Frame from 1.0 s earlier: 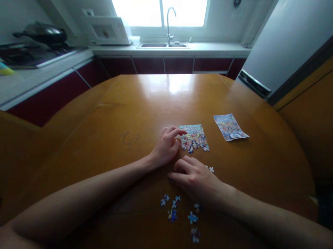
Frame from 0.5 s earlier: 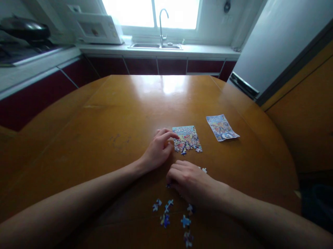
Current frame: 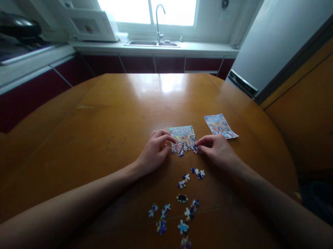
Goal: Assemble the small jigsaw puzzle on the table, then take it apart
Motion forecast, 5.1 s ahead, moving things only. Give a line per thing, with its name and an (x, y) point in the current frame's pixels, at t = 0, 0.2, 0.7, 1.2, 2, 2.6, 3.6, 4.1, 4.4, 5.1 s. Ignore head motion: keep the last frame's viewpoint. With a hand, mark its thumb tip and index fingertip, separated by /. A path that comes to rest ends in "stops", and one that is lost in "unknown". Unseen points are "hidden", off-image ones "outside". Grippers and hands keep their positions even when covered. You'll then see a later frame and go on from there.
dark blue patterned puzzle piece: (196, 146) (195, 148) (193, 150) (192, 151) (192, 151) (193, 147) (196, 146) (192, 151) stops
left hand: (167, 145)/(176, 145) (167, 145)/(175, 146) (168, 145)/(176, 147) (168, 145)/(176, 147) (169, 144)/(176, 147) (168, 144)/(176, 148) (178, 149)/(181, 151) stops
right hand: (199, 147)/(196, 147) (197, 149)/(193, 149) (196, 150)/(194, 152) (193, 154)/(193, 155) (193, 154)/(194, 153) (194, 147)/(190, 145) (195, 148)/(194, 147) (194, 153)/(193, 154) (194, 153)/(193, 153) (200, 150)/(192, 155)

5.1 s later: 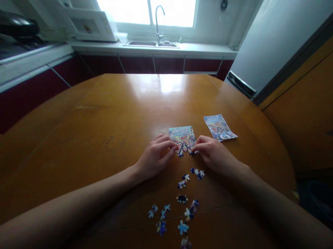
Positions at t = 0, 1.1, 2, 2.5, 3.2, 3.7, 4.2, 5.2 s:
left hand: (177, 148)/(179, 151) (173, 149)/(181, 150) (173, 148)/(180, 150) (173, 149)/(180, 151) (173, 149)/(180, 150) (172, 148)/(180, 151) (168, 145)/(176, 148) (170, 144)/(176, 149)
right hand: (199, 150)/(191, 155) (199, 147)/(190, 151) (201, 144)/(193, 148) (200, 144)/(192, 148) (200, 145)/(192, 149) (199, 146)/(192, 150) (182, 177)/(178, 178) (168, 211)/(170, 210)

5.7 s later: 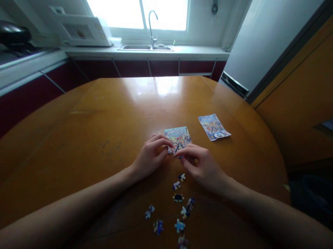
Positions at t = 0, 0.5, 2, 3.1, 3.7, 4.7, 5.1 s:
light blue patterned puzzle piece: (177, 156) (177, 157) (183, 154) stops
left hand: (168, 147)/(173, 149) (178, 163)/(179, 155) (166, 144)/(170, 146) (172, 158)/(184, 156) (171, 157)/(181, 157) (162, 141)/(168, 140) (162, 142)/(168, 140)
right hand: (182, 159)/(174, 159) (176, 160)/(181, 157) (184, 153)/(183, 157) (185, 156)/(184, 161) (191, 153)/(181, 155) (196, 149)/(186, 151) (189, 155)/(182, 160)

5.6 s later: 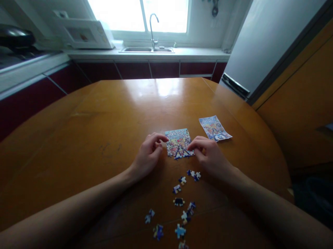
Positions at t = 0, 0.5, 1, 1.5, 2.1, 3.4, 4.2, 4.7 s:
blue and lilac puzzle piece: (150, 216) (150, 216) (150, 216) (150, 216) (150, 216) (150, 216) (150, 216) (157, 210)
right hand: (194, 149)/(189, 154) (195, 148)/(189, 153) (195, 149)/(189, 153) (195, 149)/(189, 154) (195, 149)/(189, 154) (193, 152)/(188, 157) (156, 216)/(155, 216) (156, 214)/(166, 206)

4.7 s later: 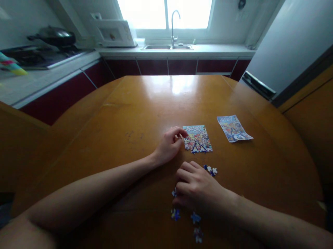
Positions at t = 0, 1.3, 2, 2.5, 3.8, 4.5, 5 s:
blue and lilac puzzle piece: (174, 194) (187, 148) (187, 148) (188, 148) (188, 149) (188, 149) hidden
left hand: (180, 139)/(187, 138) (180, 140)/(187, 139) (185, 144)/(191, 143) (187, 145)/(191, 144) (180, 144)/(189, 150) (181, 142)/(189, 148) (191, 150)/(195, 147)
right hand: (173, 197)/(183, 193) (192, 148)/(188, 151) (190, 151)/(189, 152) (190, 151)/(189, 152) (229, 129)/(220, 131) (280, 113)/(270, 108) (236, 126)/(232, 124)

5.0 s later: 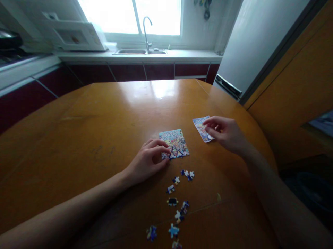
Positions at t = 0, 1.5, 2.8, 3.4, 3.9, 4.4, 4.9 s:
purple and brown puzzle piece: (177, 245) (177, 245) hidden (185, 151) stops
right hand: (206, 128)/(203, 127) (184, 150)/(187, 151) outside (186, 151)/(184, 151) stops

